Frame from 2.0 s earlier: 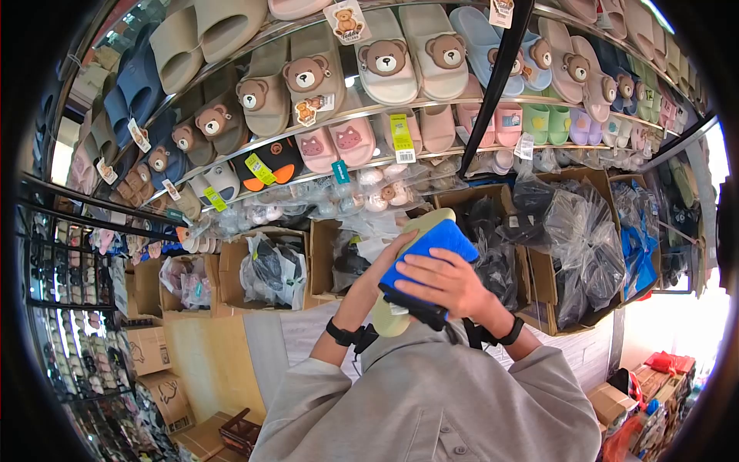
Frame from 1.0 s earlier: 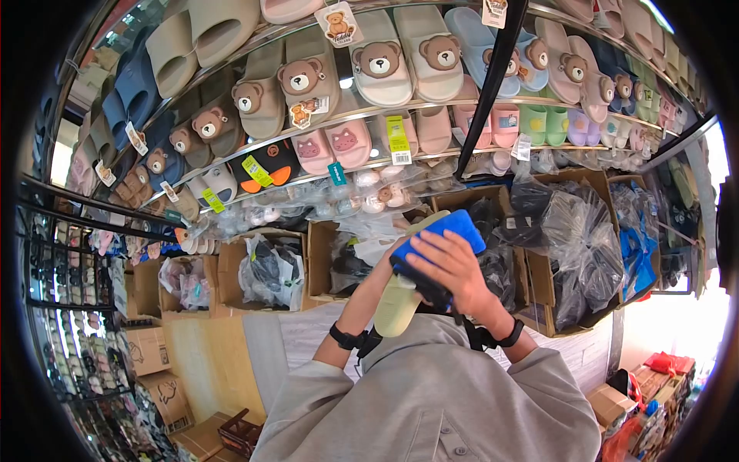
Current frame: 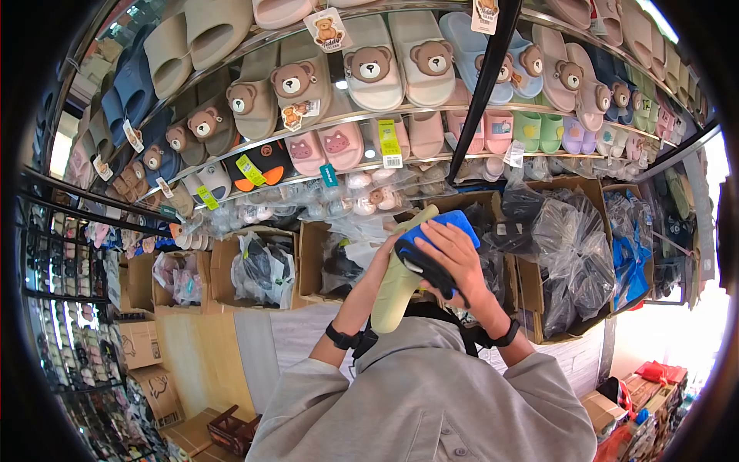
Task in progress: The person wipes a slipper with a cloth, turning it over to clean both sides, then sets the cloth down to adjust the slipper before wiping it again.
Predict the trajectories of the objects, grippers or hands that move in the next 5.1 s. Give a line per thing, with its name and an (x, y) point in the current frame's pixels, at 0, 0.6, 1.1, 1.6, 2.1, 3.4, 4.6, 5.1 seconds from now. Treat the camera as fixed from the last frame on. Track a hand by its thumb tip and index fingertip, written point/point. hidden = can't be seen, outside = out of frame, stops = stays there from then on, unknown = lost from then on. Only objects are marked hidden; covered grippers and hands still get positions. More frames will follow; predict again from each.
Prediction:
light green slipper: (400, 281) (402, 291) (419, 270) (425, 261) (415, 280) (424, 252) (422, 264) (462, 213)
blue cloth with black trim: (438, 248) (450, 263) (471, 244) (481, 236) (469, 248) (478, 235) (475, 226) (460, 255)
left hand: (398, 234)/(421, 235) (411, 229)/(435, 235) (420, 226)/(442, 234) (428, 217)/(448, 224) (429, 213)/(451, 221) (422, 209)/(445, 219) (437, 237)/(438, 218) (445, 235)/(454, 226)
right hand: (418, 282)/(418, 239) (426, 298)/(426, 257) (452, 262)/(464, 222) (455, 263)/(468, 220) (445, 281)/(449, 242) (456, 253)/(467, 213) (450, 248)/(451, 209) (440, 293)/(431, 254)

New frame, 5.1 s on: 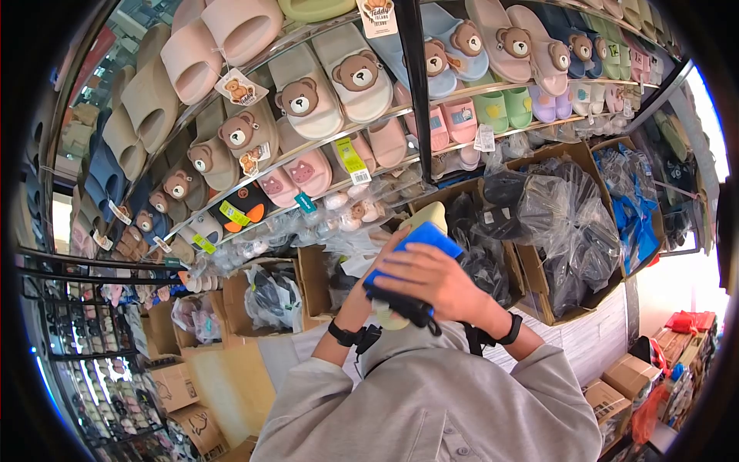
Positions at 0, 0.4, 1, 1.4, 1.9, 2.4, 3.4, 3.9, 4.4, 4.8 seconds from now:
light green slipper: (423, 221) (413, 278) (426, 225) (416, 291) (418, 320) (408, 306) (318, 349) (301, 341) (312, 339) (327, 337)
blue cloth with black trim: (412, 271) (445, 229) (428, 273) (467, 250) (472, 286) (454, 277) (316, 326) (290, 329) (293, 328) (318, 330)
left hand: (407, 247)/(418, 235) (409, 234)/(431, 244) (408, 238)/(425, 241) (425, 245)/(444, 252) (447, 256)/(464, 264) (406, 275)/(424, 281) (318, 285)/(342, 285) (301, 281)/(321, 284) (307, 288)/(328, 287) (315, 288)/(341, 287)
right hand: (400, 311)/(380, 277) (423, 252)/(420, 215) (421, 306)/(399, 280) (440, 277)/(444, 237) (450, 319)/(451, 285) (435, 302)/(439, 269) (324, 355)/(293, 333) (292, 356)/(269, 336) (296, 354)/(269, 331) (320, 352)/(294, 329)

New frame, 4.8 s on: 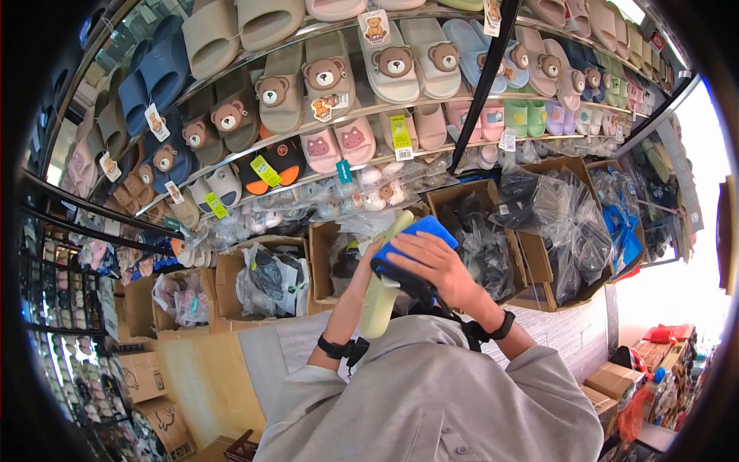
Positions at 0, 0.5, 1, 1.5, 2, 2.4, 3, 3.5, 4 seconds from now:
light green slipper: (380, 292) (387, 309) (389, 301) (388, 283) (387, 319) (375, 308) (343, 293) (316, 298) (295, 300)
blue cloth with black trim: (415, 256) (422, 271) (425, 258) (420, 244) (416, 277) (404, 269) (364, 260) (317, 264) (298, 265)
left hand: (376, 238)/(400, 240) (391, 238)/(411, 240) (389, 235)/(412, 237) (377, 241)/(401, 239) (377, 249)/(397, 251) (370, 253)/(390, 256) (339, 245)/(364, 249) (307, 249)/(328, 251) (290, 244)/(311, 245)
right hand: (407, 286)/(391, 254) (416, 305)/(395, 277) (411, 296)/(399, 259) (410, 282)/(399, 240) (412, 316)/(392, 286) (394, 308)/(380, 273) (357, 297)/(341, 258) (313, 297)/(295, 265) (298, 301)/(276, 273)

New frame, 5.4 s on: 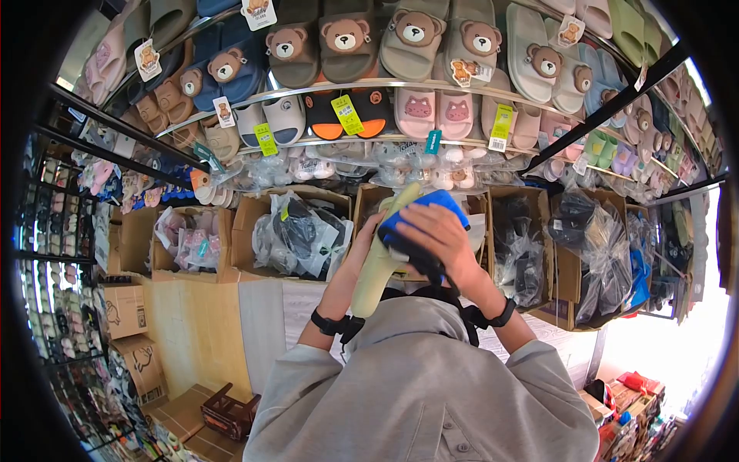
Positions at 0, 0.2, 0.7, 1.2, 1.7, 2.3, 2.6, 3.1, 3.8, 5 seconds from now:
light green slipper: (380, 260) (378, 265) (385, 259) (382, 283) (391, 259) (399, 253) (383, 266) (384, 260) (385, 215) (374, 259)
blue cloth with black trim: (423, 230) (418, 234) (423, 228) (413, 240) (424, 217) (430, 208) (412, 229) (414, 224) (390, 279) (417, 236)
left hand: (380, 213)/(402, 214) (379, 214)/(403, 217) (380, 210)/(405, 215) (382, 209)/(407, 221) (377, 227)/(401, 229) (387, 220)/(409, 225) (379, 246)/(391, 234) (373, 219)/(395, 232) (365, 215)/(392, 226) (365, 214)/(389, 215)
right hand: (406, 265)/(401, 223) (398, 270)/(391, 228) (404, 264)/(399, 221) (401, 285)/(384, 248) (405, 246)/(401, 204) (419, 219)/(419, 183) (392, 261)/(384, 220) (401, 259)/(387, 219) (389, 324)/(361, 296) (419, 255)/(393, 226)

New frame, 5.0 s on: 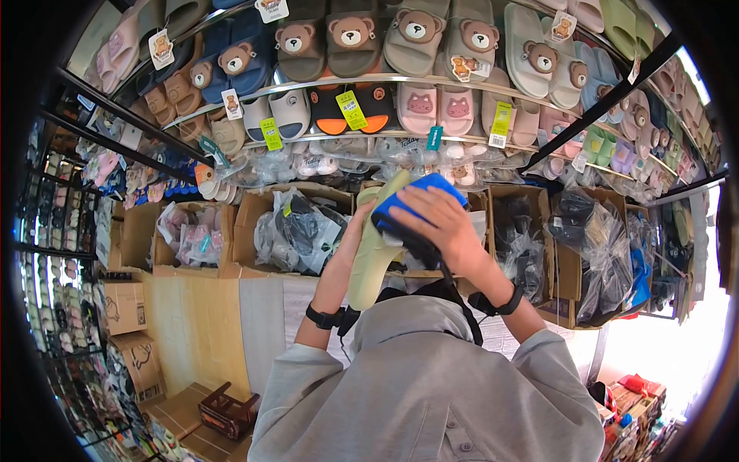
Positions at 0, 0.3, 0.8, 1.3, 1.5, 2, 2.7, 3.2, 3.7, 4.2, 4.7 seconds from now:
light green slipper: (376, 246) (375, 253) (379, 210) (370, 266) (394, 203) (373, 266) (394, 215) (379, 281) (399, 241) (389, 281) (383, 238)
blue cloth with black trim: (419, 216) (415, 220) (398, 242) (397, 218) (378, 261) (399, 214) (370, 276) (388, 230) (421, 184) (385, 235) (453, 189)
left hand: (368, 201)/(391, 204) (369, 208)/(392, 211) (367, 216)/(386, 215) (363, 240)/(374, 223) (380, 238)/(379, 213) (375, 223)/(385, 210) (387, 224)/(380, 199) (377, 219)/(390, 214) (401, 246)/(400, 207) (386, 226)/(400, 216) (360, 214)/(382, 218)
right hand: (421, 236)/(396, 206) (394, 254)/(387, 212) (397, 273)/(364, 251) (379, 261)/(362, 221) (368, 308)/(338, 283) (398, 244)/(367, 214) (367, 329)/(335, 303) (375, 273)/(354, 236) (405, 199)/(401, 165) (386, 284)/(359, 250) (503, 168)/(458, 153)

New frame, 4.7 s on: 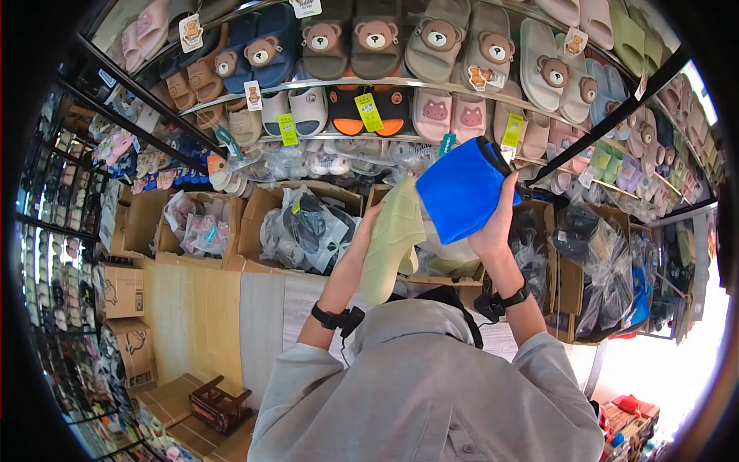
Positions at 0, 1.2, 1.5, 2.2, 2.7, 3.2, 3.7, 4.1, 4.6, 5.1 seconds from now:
light green slipper: (393, 237) (382, 281) (382, 268) (377, 288) (408, 249) (391, 255) (398, 239) (396, 211) (401, 202) (412, 243)
blue cloth with black trim: (465, 189) (402, 233) (417, 223) (410, 243) (454, 206) (432, 232) (446, 216) (416, 241) (416, 252) (448, 188)
left hand: (372, 211)/(392, 217) (383, 216)/(398, 208) (397, 228)/(407, 212) (391, 226)/(407, 218) (401, 219)/(418, 232) (389, 217)/(406, 217) (382, 222)/(401, 213) (382, 206)/(406, 207) (381, 190)/(410, 197) (400, 208)/(423, 216)
right hand: (514, 172)/(472, 156) (390, 281)/(375, 242) (404, 264)/(392, 226) (396, 285)/(378, 250) (447, 204)/(445, 186) (411, 261)/(412, 224) (439, 219)/(437, 191) (395, 281)/(388, 241) (407, 279)/(387, 251) (436, 196)/(445, 161)

